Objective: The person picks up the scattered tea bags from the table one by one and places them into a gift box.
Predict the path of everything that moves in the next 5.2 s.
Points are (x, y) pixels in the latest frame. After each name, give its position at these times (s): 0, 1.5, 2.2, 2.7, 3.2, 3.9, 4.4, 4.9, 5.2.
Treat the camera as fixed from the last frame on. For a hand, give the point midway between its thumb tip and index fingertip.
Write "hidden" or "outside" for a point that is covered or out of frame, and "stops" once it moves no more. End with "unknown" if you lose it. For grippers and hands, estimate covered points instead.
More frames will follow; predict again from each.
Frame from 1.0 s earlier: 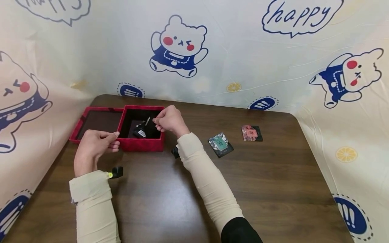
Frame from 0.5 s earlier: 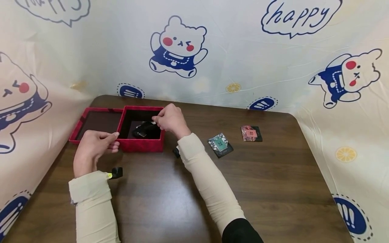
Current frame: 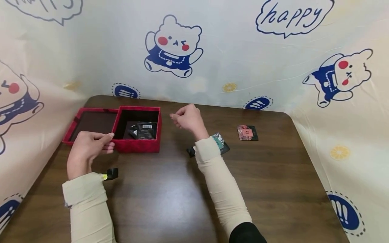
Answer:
green tea bag: (219, 143) (219, 143) (219, 143) (219, 145) (221, 142) (221, 139) (223, 122) (208, 120) (192, 119)
right hand: (166, 119) (220, 125) (223, 146) (224, 150) (225, 148) (228, 142) (230, 128) (215, 126) (199, 124)

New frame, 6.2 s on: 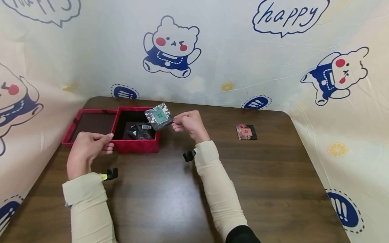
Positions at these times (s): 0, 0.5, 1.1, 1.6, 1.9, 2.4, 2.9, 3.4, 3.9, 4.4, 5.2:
green tea bag: (159, 117) (148, 117) (142, 123) (143, 126) (143, 130) stops
right hand: (167, 120) (156, 120) (146, 123) (143, 125) (144, 122) (167, 118) (196, 115) (221, 119) (242, 123) (252, 126) (252, 137)

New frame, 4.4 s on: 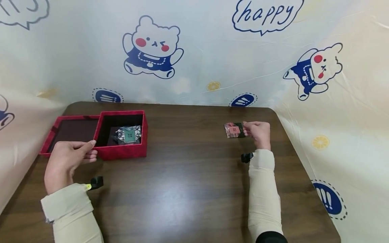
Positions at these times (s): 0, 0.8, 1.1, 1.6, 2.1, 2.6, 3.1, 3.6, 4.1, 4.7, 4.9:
pink tea bag: (235, 130) (234, 130) (235, 131) (235, 132) (239, 124) (235, 119) (220, 117) (204, 116) (183, 113) (159, 115) (153, 117)
right hand: (239, 124) (239, 135) (241, 134) (241, 136) (246, 129) (241, 124) (227, 121) (212, 119) (193, 116) (171, 117) (164, 117)

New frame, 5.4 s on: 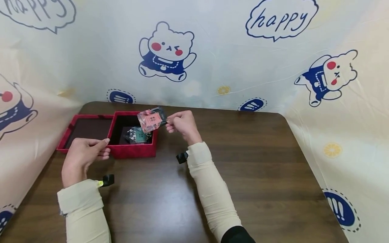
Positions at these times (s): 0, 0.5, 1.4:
pink tea bag: (153, 119) (142, 125) (137, 133)
right hand: (161, 120) (151, 123) (141, 128)

